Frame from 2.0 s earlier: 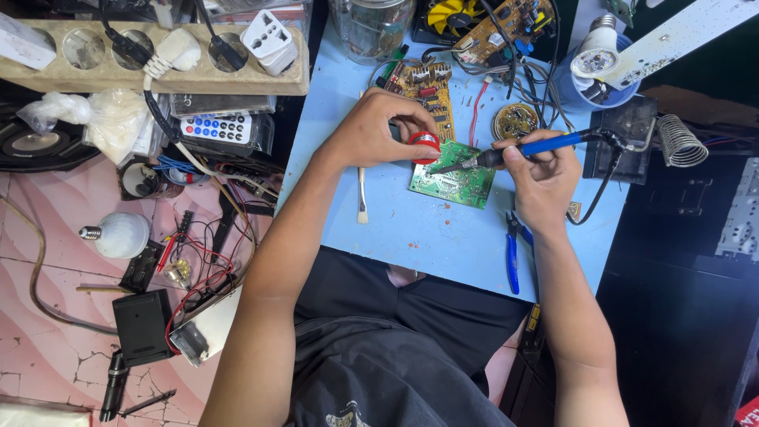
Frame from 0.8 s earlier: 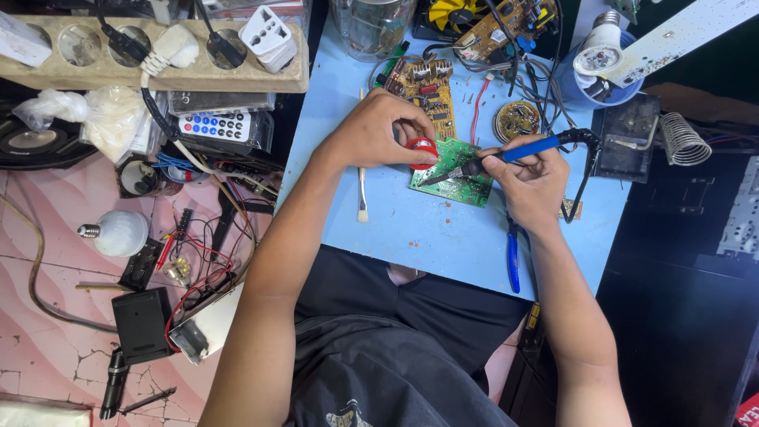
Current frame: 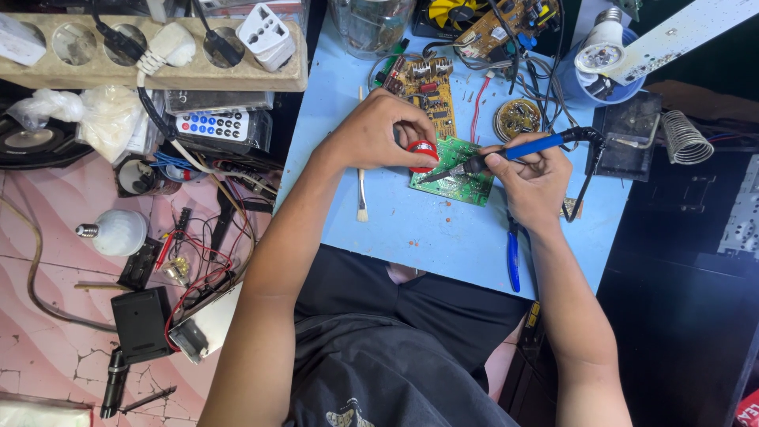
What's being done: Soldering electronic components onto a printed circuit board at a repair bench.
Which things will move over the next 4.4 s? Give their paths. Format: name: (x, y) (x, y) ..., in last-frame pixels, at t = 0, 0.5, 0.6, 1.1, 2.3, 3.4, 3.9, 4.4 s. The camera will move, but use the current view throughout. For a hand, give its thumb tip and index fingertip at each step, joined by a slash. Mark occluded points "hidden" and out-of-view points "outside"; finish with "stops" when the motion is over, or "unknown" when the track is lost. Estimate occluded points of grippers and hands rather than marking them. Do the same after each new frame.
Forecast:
blue-handled soldering iron: (510, 153) (508, 154) (507, 154) (506, 154) (528, 147) (558, 141) (551, 140) (566, 133)
red solder wire spool: (422, 155) (423, 147) (422, 145) (423, 143) (428, 156) (436, 102) (440, 117) (441, 118)
left hand: (432, 164)/(431, 145) (435, 154)/(434, 135) (436, 151)/(435, 132) (434, 148)/(435, 131) (442, 165)/(442, 148) (439, 108)/(442, 84) (443, 121)/(450, 96) (448, 129)/(453, 108)
right hand: (490, 156)/(508, 143) (488, 156)/(505, 145) (488, 156)/(505, 145) (486, 157)/(504, 145) (514, 141)/(524, 140) (562, 126)/(562, 135) (551, 127)/(556, 135) (564, 126)/(577, 121)

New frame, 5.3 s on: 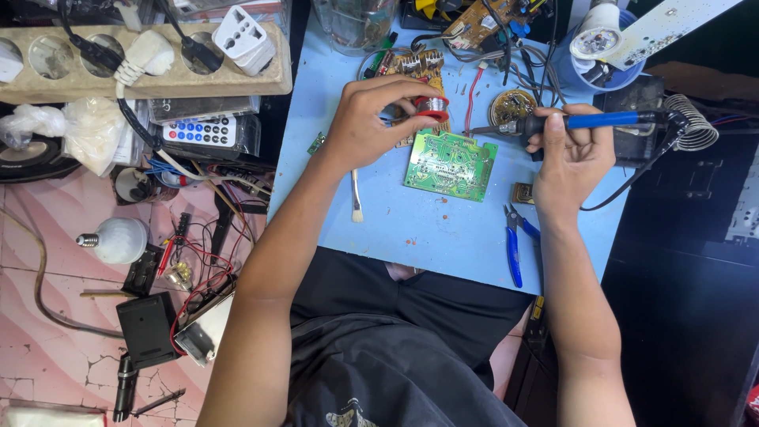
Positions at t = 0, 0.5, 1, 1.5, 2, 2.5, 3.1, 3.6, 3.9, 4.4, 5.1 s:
blue-handled soldering iron: (562, 122) (551, 130) (537, 133) (529, 134) stops
red solder wire spool: (431, 110) (429, 136) (426, 145) (435, 152) (435, 156) stops
left hand: (434, 122)/(436, 95) (434, 139)/(438, 125) (435, 148)/(437, 135) (442, 153)/(443, 143) (444, 156)/(446, 146) stops
right hand: (557, 114)/(563, 113) (543, 116)/(551, 115) (527, 123)/(537, 122) (515, 126)/(526, 125) (511, 126)/(522, 126) (504, 131)/(516, 130) (502, 129)/(515, 128) (508, 129)/(520, 129) (512, 129)/(521, 130) stops

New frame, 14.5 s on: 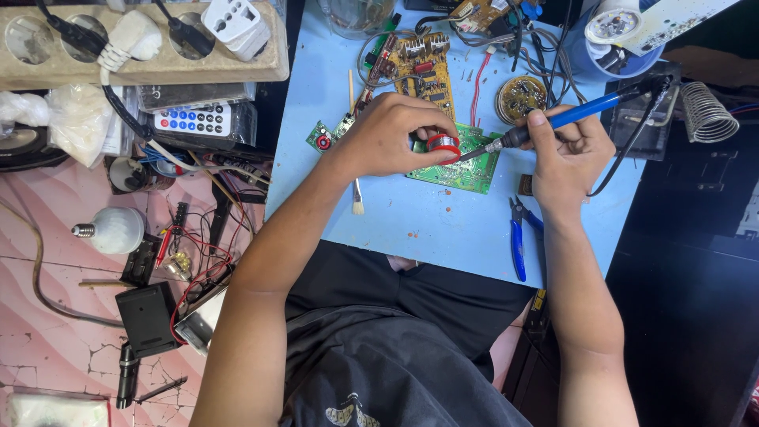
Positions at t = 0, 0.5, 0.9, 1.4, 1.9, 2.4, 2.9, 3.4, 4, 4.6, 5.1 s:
right hand: (536, 111)/(543, 112) (536, 110)/(544, 111) (537, 111)/(545, 112) (540, 110)/(546, 111) (544, 109)/(550, 111) (545, 109)/(550, 110) (545, 110)/(550, 110) (547, 108)/(549, 108) stops

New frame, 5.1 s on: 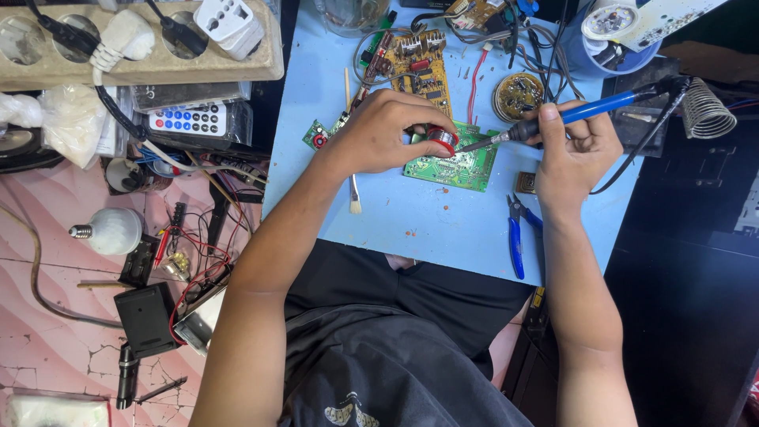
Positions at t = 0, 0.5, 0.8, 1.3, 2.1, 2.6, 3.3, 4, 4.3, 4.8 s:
blue-handled soldering iron: (557, 117) (560, 117) (560, 118) (560, 117) (555, 119) (557, 116) (560, 116) (546, 121) (536, 124) (529, 125)
red solder wire spool: (441, 140) (442, 137) (442, 137) (445, 137) (444, 133) (446, 134) (446, 134) (443, 124) stops
left hand: (452, 150)/(454, 134) (451, 147)/(451, 128) (450, 146)/(448, 132) (446, 134)/(444, 127) (442, 129)/(450, 119) (443, 126)/(452, 122) (442, 125)/(451, 121) (441, 121)/(448, 108) (445, 123)/(450, 110) (443, 121)/(448, 104)
right hand: (547, 103)/(551, 105) (548, 104)/(552, 104) (549, 103)/(554, 105) (550, 103)/(552, 105) (545, 107)/(543, 115) (550, 106)/(548, 107) (551, 105)/(550, 105) (534, 108)/(536, 119) (522, 113)/(529, 124) (514, 118)/(522, 122)

